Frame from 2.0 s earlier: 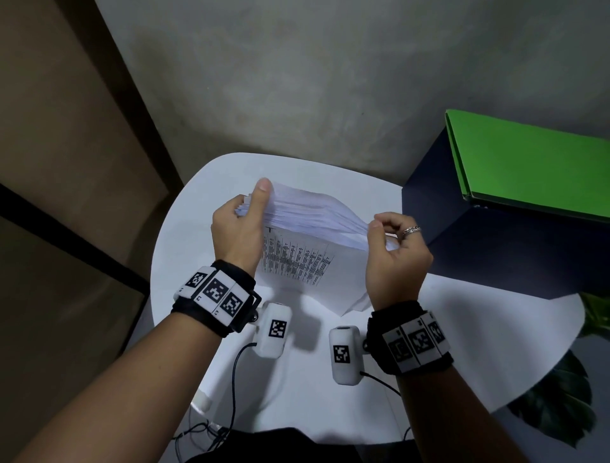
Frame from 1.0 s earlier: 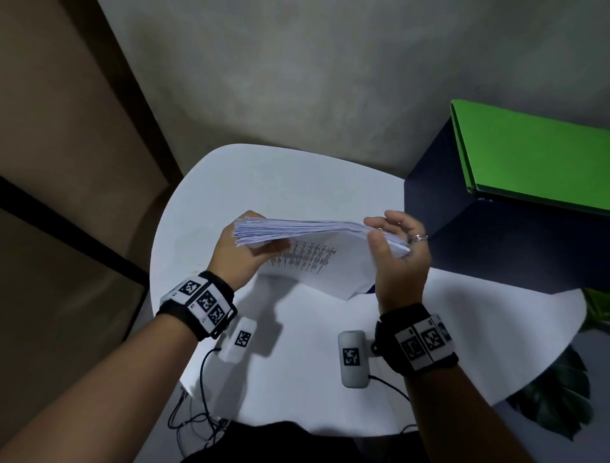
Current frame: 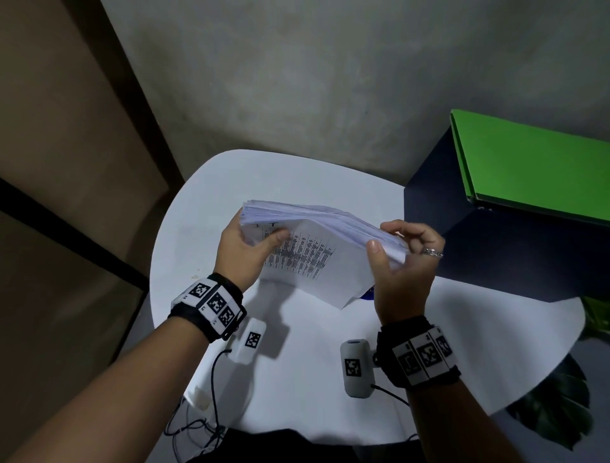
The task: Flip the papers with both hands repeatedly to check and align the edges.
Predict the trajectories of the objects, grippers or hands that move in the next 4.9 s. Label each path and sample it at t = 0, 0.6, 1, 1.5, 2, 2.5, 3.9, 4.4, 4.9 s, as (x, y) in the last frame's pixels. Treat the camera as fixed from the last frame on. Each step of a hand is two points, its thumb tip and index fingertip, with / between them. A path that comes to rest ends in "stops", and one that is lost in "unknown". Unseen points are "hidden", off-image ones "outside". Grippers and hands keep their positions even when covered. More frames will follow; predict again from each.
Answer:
stack of printed white papers: (320, 250) (325, 253) (324, 245) (328, 255) (333, 199) (335, 213) (342, 263) (342, 266) (339, 252)
left hand: (285, 232)/(270, 216) (288, 220)/(252, 190) (368, 243)/(368, 247) (360, 233)/(375, 201) (257, 173)/(261, 171) (266, 229)/(246, 235) (278, 217)/(287, 225) (309, 235)/(287, 214) (353, 230)/(346, 206)
right hand: (368, 245)/(403, 226) (355, 255)/(366, 246) (349, 255)/(361, 260) (349, 236)/(354, 233) (373, 230)/(408, 232) (368, 226)/(379, 214) (402, 240)/(405, 235) (367, 272)/(389, 248) (361, 224)/(370, 219)

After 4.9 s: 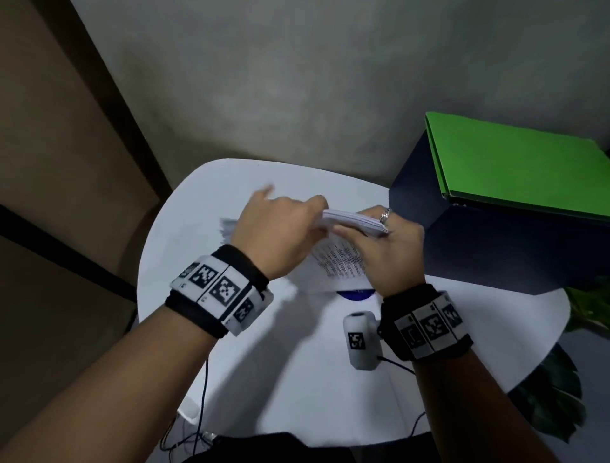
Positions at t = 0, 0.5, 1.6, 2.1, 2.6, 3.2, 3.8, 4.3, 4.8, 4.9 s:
stack of printed white papers: (316, 252) (321, 238) (321, 269) (321, 269) (318, 261) (314, 256) (326, 237) (321, 249) (315, 262) (319, 261)
left hand: (329, 231)/(322, 207) (261, 229)/(256, 212) (249, 237)/(258, 232) (278, 247)/(272, 245) (317, 243)/(307, 241) (295, 264)/(268, 241) (297, 216)/(277, 216) (280, 254)/(260, 239) (244, 228)/(252, 240) (244, 229)/(250, 246)
right hand: (336, 224)/(344, 219) (378, 250)/(387, 238) (394, 265)/(393, 258) (379, 269)/(381, 265) (376, 246)/(385, 222) (341, 267)/(354, 257) (356, 236)/(392, 207) (360, 269)/(373, 262) (388, 259)/(389, 253) (388, 259)/(394, 247)

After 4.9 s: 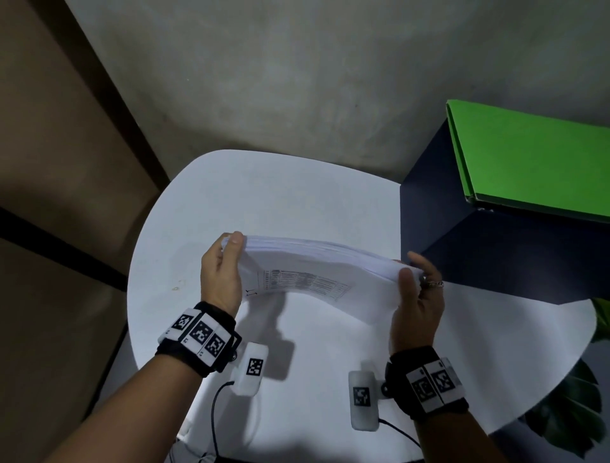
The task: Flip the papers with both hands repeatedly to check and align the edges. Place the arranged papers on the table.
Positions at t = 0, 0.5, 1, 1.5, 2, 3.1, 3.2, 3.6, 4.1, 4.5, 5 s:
stack of printed white papers: (322, 272) (321, 278) (310, 310) (325, 262) (327, 272) (326, 241) (319, 247) (327, 260) (332, 256) (314, 281) (309, 296)
left hand: (238, 235)/(245, 253) (276, 271)/(254, 247) (267, 270)/(244, 263) (249, 252)/(251, 240) (266, 249)/(276, 226) (277, 219)/(217, 170) (284, 223)/(273, 205) (296, 266)/(272, 240) (288, 252)/(278, 240) (282, 261)/(266, 273) (268, 286)/(267, 285)
right hand: (402, 272)/(408, 257) (364, 293)/(377, 279) (354, 299)/(362, 294) (383, 275)/(389, 267) (393, 280)/(404, 254) (365, 238)/(370, 227) (360, 245)/(365, 231) (344, 282)/(358, 269) (349, 275)/(355, 271) (344, 282)/(353, 272) (358, 301)/(356, 306)

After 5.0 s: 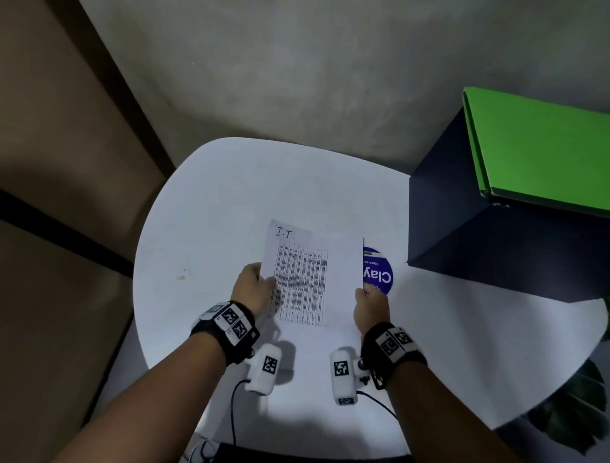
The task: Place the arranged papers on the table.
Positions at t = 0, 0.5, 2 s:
left hand: (273, 278)/(271, 277) (285, 279)/(279, 275) (290, 271)/(275, 286)
right hand: (363, 294)/(361, 299) (364, 283)/(360, 275) (358, 291)/(359, 285)

